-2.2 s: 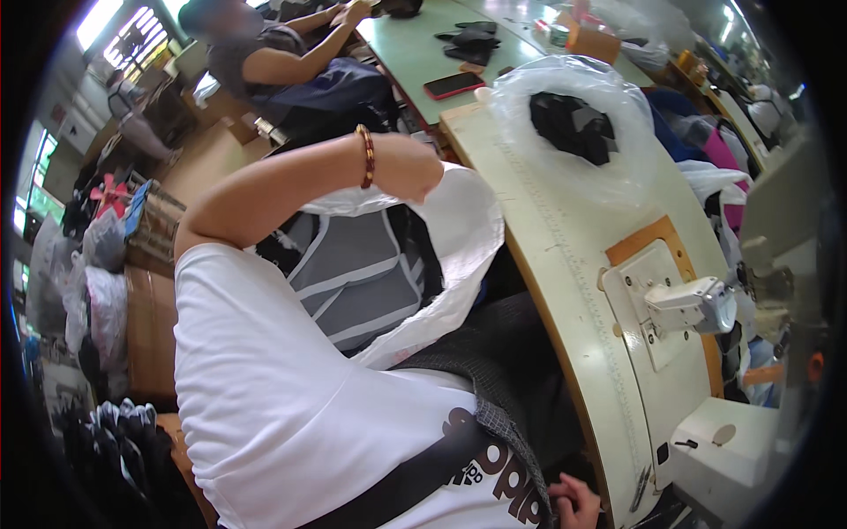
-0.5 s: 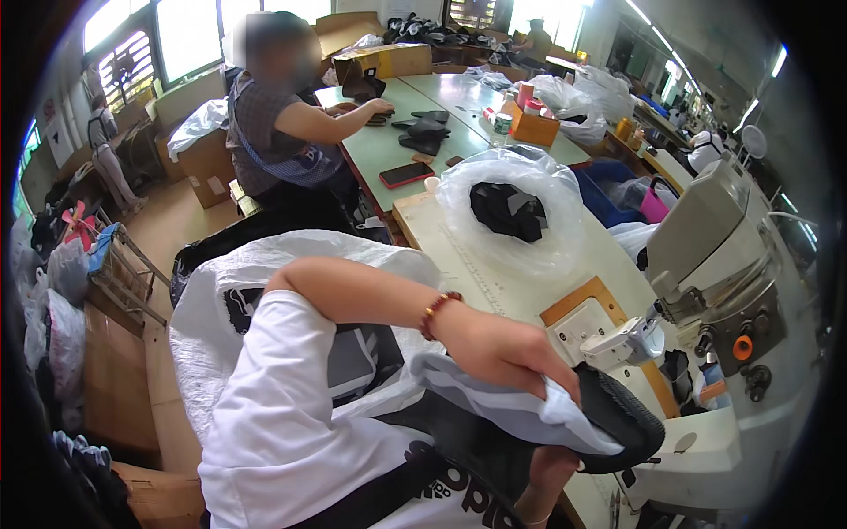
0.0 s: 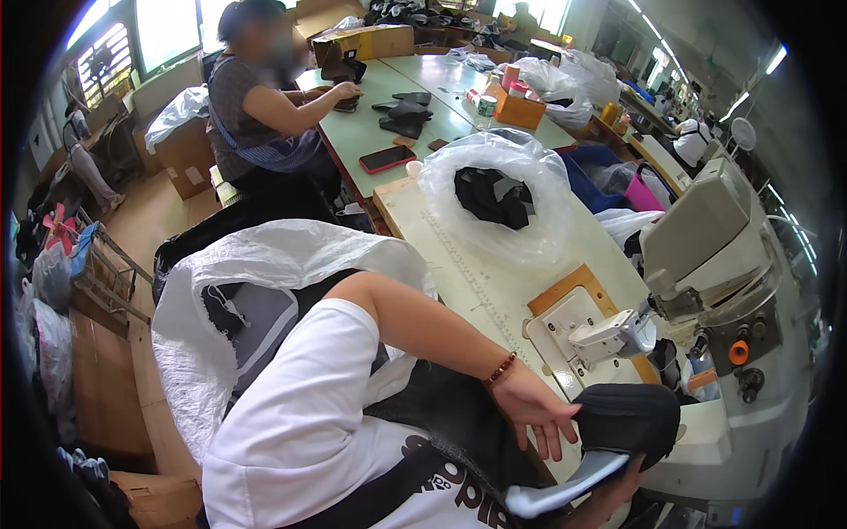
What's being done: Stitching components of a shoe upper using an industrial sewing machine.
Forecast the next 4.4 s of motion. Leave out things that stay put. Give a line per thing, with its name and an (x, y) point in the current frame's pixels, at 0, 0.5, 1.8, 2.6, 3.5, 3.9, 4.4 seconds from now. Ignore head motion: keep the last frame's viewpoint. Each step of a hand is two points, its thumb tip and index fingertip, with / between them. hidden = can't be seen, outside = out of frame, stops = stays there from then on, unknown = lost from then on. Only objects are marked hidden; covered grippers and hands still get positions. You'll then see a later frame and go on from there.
black and grey shoe upper: (611, 436) (620, 423) (523, 411) (565, 420) (576, 433) (618, 414) (613, 405)
left hand: (574, 414)/(571, 450) (645, 365)/(645, 409) (585, 450)/(579, 442) (621, 388)/(617, 379) (646, 395)/(642, 382) (618, 408)/(622, 391) (630, 394)/(632, 381)
right hand: (641, 451)/(644, 432) (587, 466)/(597, 446) (496, 476)/(513, 463) (610, 435)/(627, 422) (521, 498)/(516, 485) (631, 443)/(640, 435) (648, 413)/(683, 394)

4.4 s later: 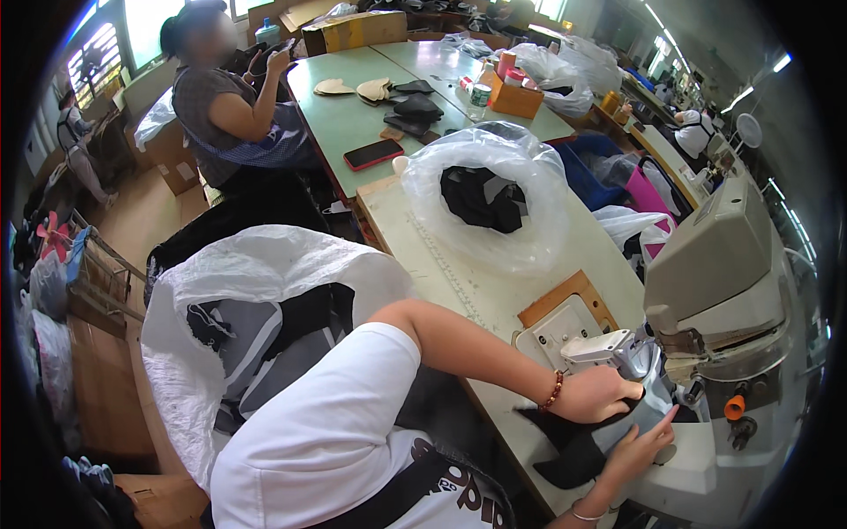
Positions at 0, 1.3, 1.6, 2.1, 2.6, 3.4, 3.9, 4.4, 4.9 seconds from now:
black and grey shoe upper: (602, 423) (579, 414) (582, 409) (576, 410) (577, 407) (580, 408) (575, 412) stops
bunch of black cut fabric pieces: hidden hidden hidden (492, 205) (494, 202) (555, 277) (572, 229) (533, 286) (533, 286)
left hand: (620, 417)/(623, 403) (607, 363)/(594, 381) (579, 377)/(572, 380) (490, 206)/(492, 198) (509, 224)/(508, 222) (571, 234)/(564, 234) (575, 178)/(575, 163) (532, 278)/(579, 263) (447, 328)/(465, 333)
right hand: (639, 428)/(676, 411) (626, 386)/(631, 357) (627, 390)/(634, 356) (623, 391)/(630, 356) (629, 387)/(635, 353) (622, 383)/(632, 349) stops

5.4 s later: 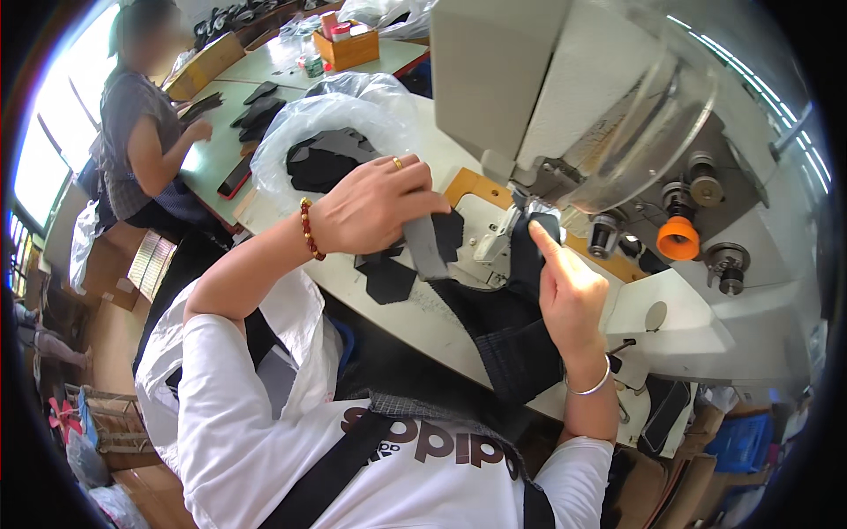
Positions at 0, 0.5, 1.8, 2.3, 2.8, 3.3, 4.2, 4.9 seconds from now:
black and grey shoe upper: (510, 317) (512, 324) (511, 321) (515, 350) (517, 353) (517, 338) stops
black fabric piece with grey backing: (431, 241) (500, 263) (520, 244) (500, 264) (489, 267) stops
left hand: (401, 216)/(439, 209) (487, 248)/(496, 239) (487, 232)/(512, 227) (496, 254)/(514, 249) (497, 256)/(510, 247) (489, 249)/(513, 242) stops
right hand: (548, 263)/(532, 221) (546, 261)/(530, 223) (539, 273)/(535, 251) (537, 299)/(532, 267) (539, 297)/(541, 267) (605, 272)/(534, 256) (545, 294)/(536, 255) (538, 293)/(532, 265)

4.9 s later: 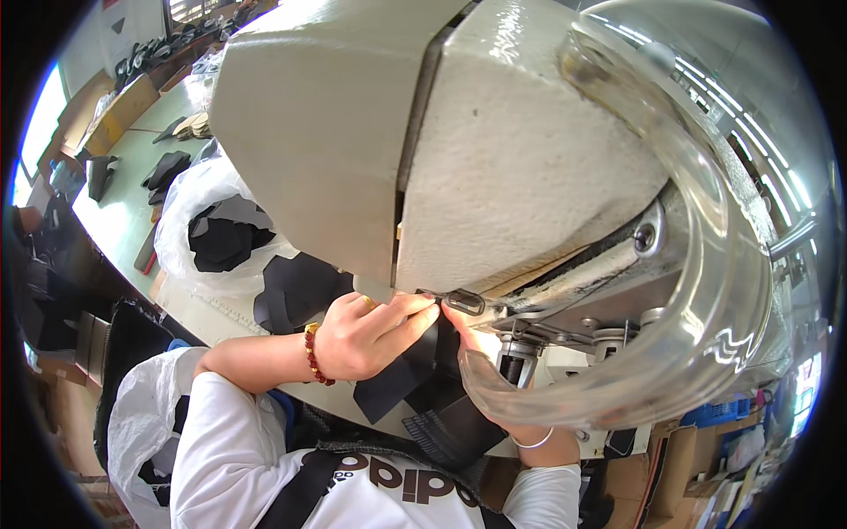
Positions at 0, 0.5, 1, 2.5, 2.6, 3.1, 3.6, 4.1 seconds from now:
black fabric piece with grey backing: (397, 373) (400, 369) (396, 372) (351, 412) (355, 410) (353, 401) (357, 395) (311, 276)
left hand: (404, 323)/(426, 309) (409, 315)/(423, 306) (404, 319)/(428, 306) (390, 360)/(398, 354) (393, 363)/(400, 355) (400, 351)/(406, 342) (408, 341)/(414, 332) (397, 309)/(417, 296)
right hand: (465, 352)/(456, 316) (475, 344)/(470, 309) (472, 335)/(455, 306) (479, 339)/(474, 318) (477, 342)/(476, 320) (537, 319)/(502, 312) (497, 333)/(495, 337) (501, 325)/(500, 330)

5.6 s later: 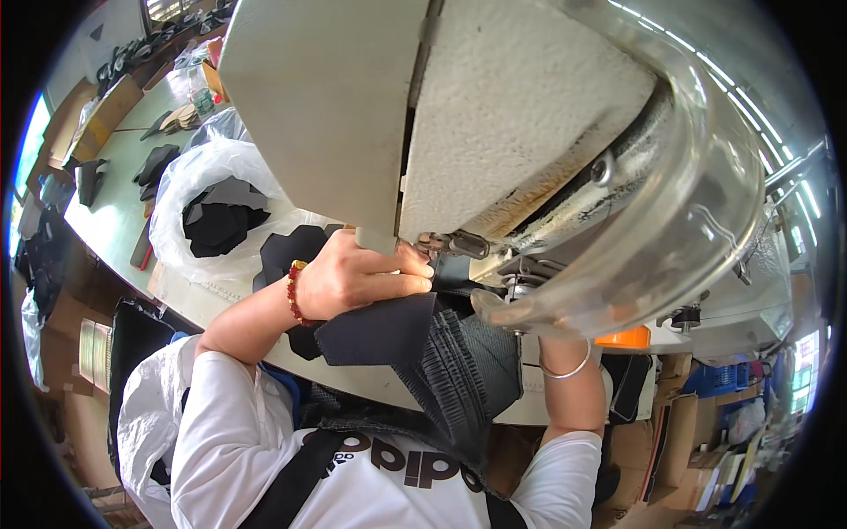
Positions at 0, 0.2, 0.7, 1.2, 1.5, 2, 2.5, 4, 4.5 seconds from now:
black and grey shoe upper: (463, 357) (465, 355) (449, 339) (445, 355) (452, 353) (449, 350) (465, 352) (442, 347) (442, 347)
black fabric piece with grey backing: (384, 328) (386, 327) (380, 311) (388, 296) (354, 282) (355, 295) (388, 338) (380, 259) (377, 275)
left hand: (405, 302)/(419, 284) (403, 297)/(417, 282) (378, 301)/(402, 275) (411, 302)/(417, 289) (399, 291)/(411, 283) (398, 299)/(412, 290) (402, 326)/(419, 300) (408, 292)/(417, 274) (404, 314)/(423, 298)
right hand: (498, 267)/(493, 262) (484, 252)/(480, 246) (489, 258)/(477, 253) (499, 346)/(481, 322) (520, 313)/(545, 288) (555, 293)/(565, 272) (538, 334)/(536, 314) (473, 300)/(465, 296) (466, 301)/(461, 294)

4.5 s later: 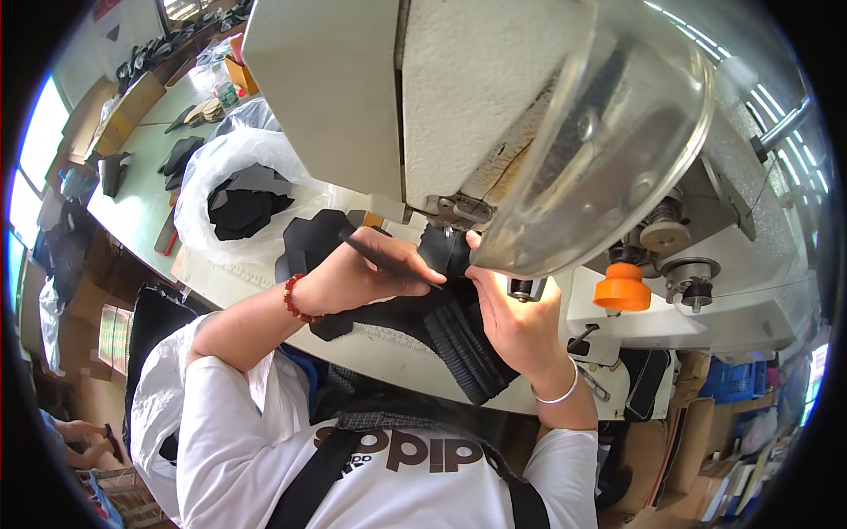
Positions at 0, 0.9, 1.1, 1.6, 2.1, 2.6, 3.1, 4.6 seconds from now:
black and grey shoe upper: (457, 328) (460, 330) (464, 336) (462, 335) (474, 327) (480, 339) (465, 335) (472, 327)
black fabric piece with grey backing: (394, 255) (387, 315) (392, 318) (392, 324) (404, 317) (404, 305) (406, 285) (428, 281)
left hand: (420, 293)/(440, 278) (408, 300)/(434, 283) (400, 300)/(432, 283) (391, 287)/(437, 282) (396, 278)/(444, 269) (412, 273)/(435, 259) (388, 281)/(430, 264) (390, 277)/(434, 262)
right hand: (483, 284)/(478, 276) (483, 287)/(474, 273) (487, 293)/(467, 266) (496, 290)/(473, 256) (521, 296)/(494, 254) (521, 276)/(488, 267) (468, 299)/(468, 263) (486, 265)/(466, 241)

